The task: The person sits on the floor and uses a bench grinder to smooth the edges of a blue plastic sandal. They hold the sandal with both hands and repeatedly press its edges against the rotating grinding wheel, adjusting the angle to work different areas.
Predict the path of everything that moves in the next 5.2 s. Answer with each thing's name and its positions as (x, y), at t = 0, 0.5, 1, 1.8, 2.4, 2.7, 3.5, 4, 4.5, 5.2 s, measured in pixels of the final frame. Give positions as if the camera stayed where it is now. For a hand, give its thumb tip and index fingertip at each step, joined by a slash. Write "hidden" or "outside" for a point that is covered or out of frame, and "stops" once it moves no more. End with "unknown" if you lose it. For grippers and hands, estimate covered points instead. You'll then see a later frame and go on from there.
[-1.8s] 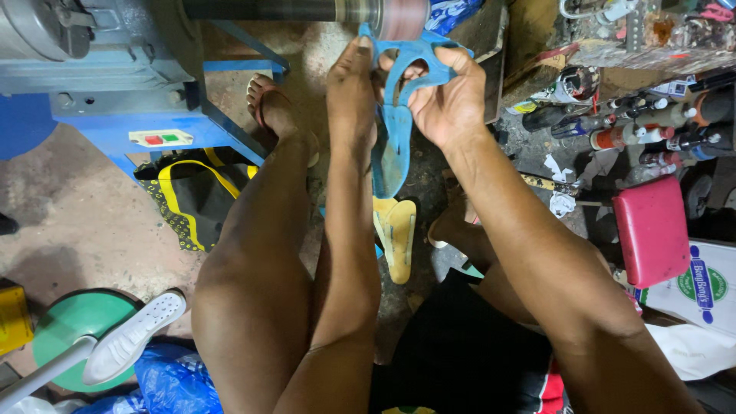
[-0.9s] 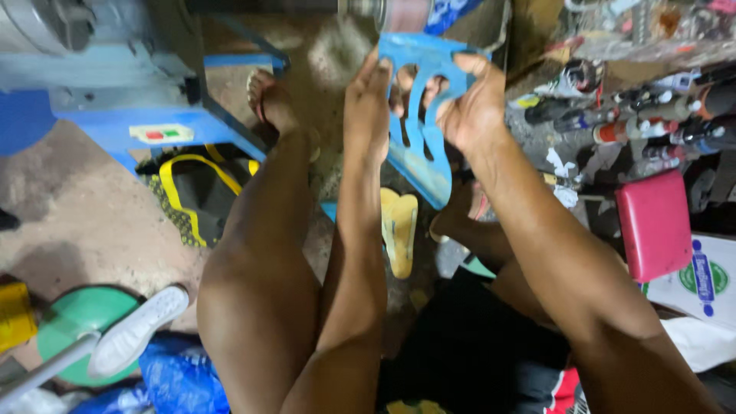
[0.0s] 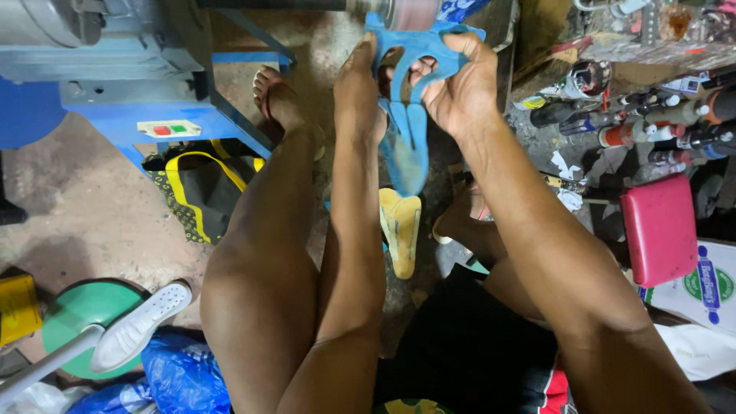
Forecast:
blue plastic sandal upper with cutouts: (409, 95) (402, 88) (426, 91) (400, 102) (379, 96) (378, 97) (388, 97) (402, 77) (386, 85) (367, 60)
left hand: (364, 40)/(387, 44) (346, 40)/(363, 41) (380, 39)/(400, 31) (352, 61)/(366, 56) (316, 56)/(327, 43) (318, 60)/(329, 49) (336, 77)/(317, 65) (381, 83)/(390, 83) (370, 69)/(370, 74) (339, 39)/(344, 41)
right hand: (453, 37)/(429, 48) (427, 38)/(410, 47) (459, 44)/(430, 49) (425, 55)/(422, 52) (394, 45)/(390, 41) (397, 49)/(393, 42) (408, 68)/(400, 52) (446, 88)/(449, 44) (413, 73)/(409, 65) (396, 43)/(392, 38)

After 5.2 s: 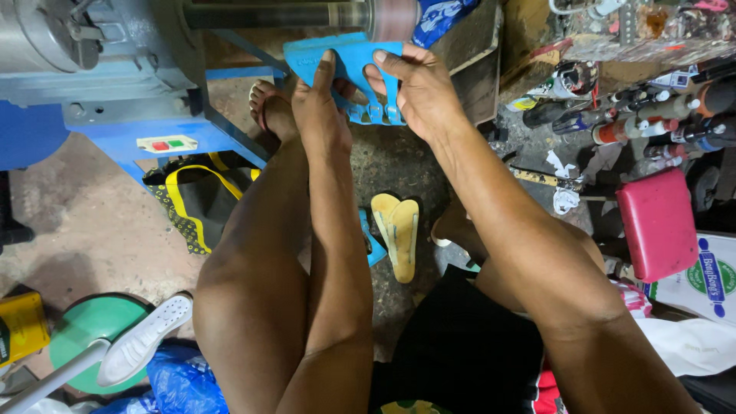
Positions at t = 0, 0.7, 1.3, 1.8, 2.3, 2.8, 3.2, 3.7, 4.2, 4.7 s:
blue plastic sandal upper with cutouts: (354, 74) (357, 75) (367, 71) (380, 77) (392, 72) (418, 80) (424, 83) (427, 80) (434, 87) (434, 109)
left hand: (326, 55)/(331, 56) (332, 64)/(336, 63) (345, 57)/(351, 57) (359, 58)/(363, 57) (373, 53)/(380, 56) (377, 57)/(387, 56) (388, 59)/(398, 55) (391, 55)/(398, 57) (390, 67)/(399, 71) (381, 88)/(396, 113)
right hand: (381, 56)/(377, 51) (386, 63)/(382, 56) (398, 59)/(395, 53) (404, 66)/(406, 61) (416, 58)/(418, 52) (442, 68)/(438, 61) (448, 70)/(443, 61) (451, 65)/(450, 61) (456, 78)/(452, 71) (476, 95)/(471, 97)

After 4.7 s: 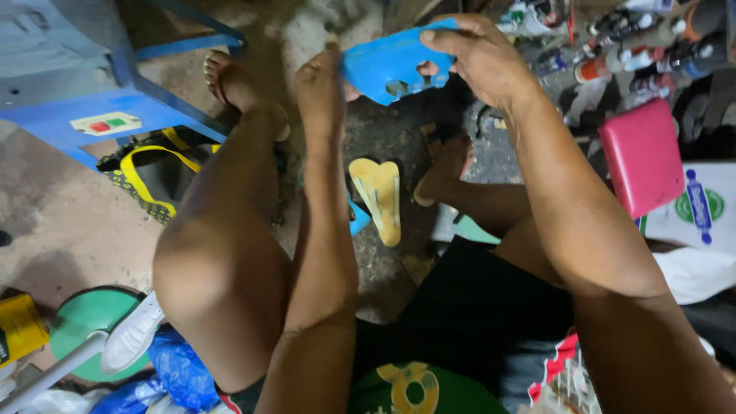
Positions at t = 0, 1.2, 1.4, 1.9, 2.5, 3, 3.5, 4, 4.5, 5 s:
blue plastic sandal upper with cutouts: (397, 62) (409, 169) (412, 168) (454, 155) (508, 111) (444, 97) (422, 172) (381, 80) (364, 83) (372, 69)
left hand: (329, 43)/(348, 68) (386, 198)/(369, 183) (404, 176)/(401, 155) (448, 133)/(437, 126) (435, 133)/(437, 145) (382, 110)/(377, 98) (376, 105)/(372, 83) (335, 19)/(347, 27) (333, 30)/(345, 32) (329, 20)/outside
right hand: (428, 38)/(423, 41) (522, 151)/(528, 99) (515, 151)/(522, 101) (458, 143)/(479, 94) (524, 85)/(504, 83) (580, 85)/(540, 90) (426, 101)/(424, 115) (392, 20)/(387, 51) (356, 28)/(361, 42) outside/(365, 2)

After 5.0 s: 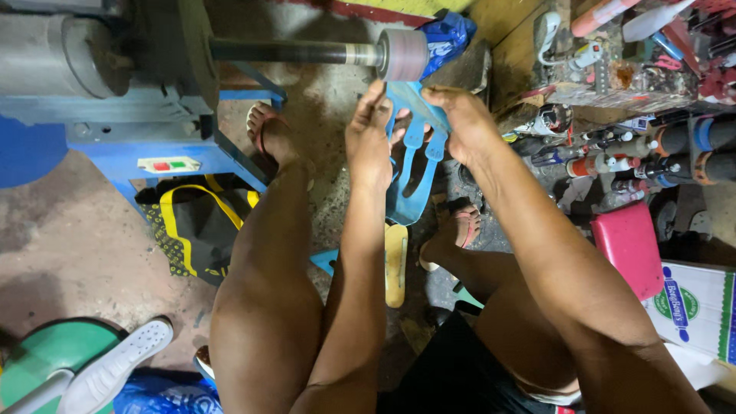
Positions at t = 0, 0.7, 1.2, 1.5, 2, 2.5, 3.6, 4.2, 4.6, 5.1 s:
blue plastic sandal upper with cutouts: (414, 147) (408, 137) (408, 136) (407, 144) (404, 135) (401, 147) (390, 126) (395, 128) (396, 138) (397, 128)
left hand: (387, 103)/(385, 86) (381, 91)/(368, 69) (381, 92)/(367, 67) (382, 108)/(367, 82) (378, 90)/(365, 65) (381, 106)/(372, 80) (368, 89)/(358, 67) (372, 88)/(370, 63) (377, 106)/(365, 72) (374, 89)/(368, 66)
right hand: (428, 93)/(419, 95) (431, 84)/(422, 71) (427, 87)/(418, 77) (428, 102)/(418, 91) (423, 87)/(416, 73) (423, 108)/(406, 90) (417, 86)/(410, 83) (424, 84)/(416, 80) (427, 105)/(417, 98) (425, 95)/(412, 88)

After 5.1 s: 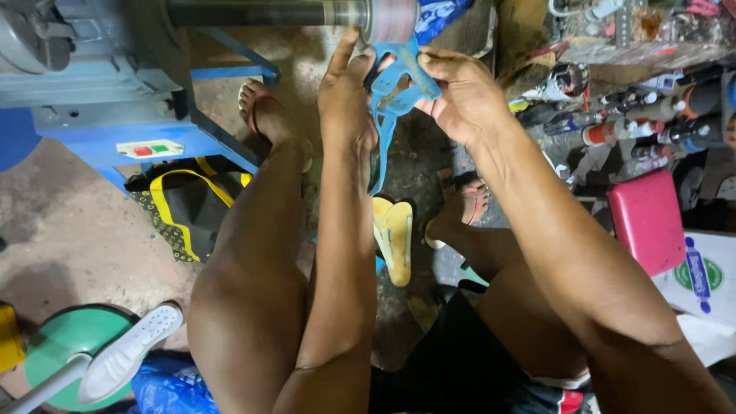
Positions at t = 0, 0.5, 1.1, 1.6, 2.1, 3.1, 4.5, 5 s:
blue plastic sandal upper with cutouts: (394, 98) (402, 117) (406, 121) (440, 122) (396, 110) (379, 95) (379, 99) (376, 114)
left hand: (367, 54)/(360, 28) (372, 68)/(371, 46) (366, 73)/(355, 58) (408, 93)/(396, 87) (353, 68)/(343, 62) (328, 45)/(334, 43) (328, 47)/(338, 53) (349, 63)/(358, 69)
right hand: (424, 57)/(409, 50) (427, 69)/(412, 61) (409, 87)/(407, 85) (427, 97)/(425, 94) (414, 63)/(401, 79) (403, 59)/(398, 49) (401, 65)/(394, 54) (398, 83)/(395, 89)

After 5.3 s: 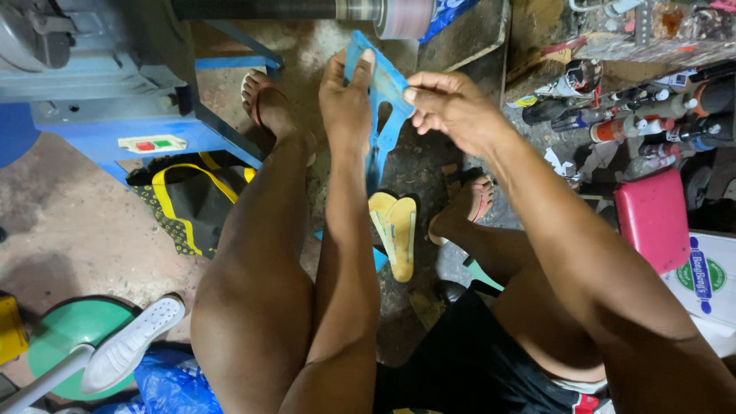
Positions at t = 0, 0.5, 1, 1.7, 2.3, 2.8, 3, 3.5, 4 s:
blue plastic sandal upper with cutouts: (383, 106) (410, 60) (399, 78) (393, 76) (398, 85) (399, 80) (400, 83) (403, 79) (405, 78)
left hand: (365, 52)/(366, 53) (384, 65)/(372, 55) (375, 48)/(384, 60) (363, 45)/(378, 46) (368, 57)/(383, 53) (373, 52)/(385, 48) (374, 57)/(385, 54) (377, 60)/(384, 49) (381, 64)/(384, 52)
right hand: (411, 97)/(404, 91) (419, 83)/(410, 71) (426, 58)/(420, 44) (429, 44)/(424, 35) (430, 52)/(424, 43) (435, 47)/(428, 39) (437, 53)/(429, 46) (434, 59)/(429, 48) (435, 60)/(425, 50)

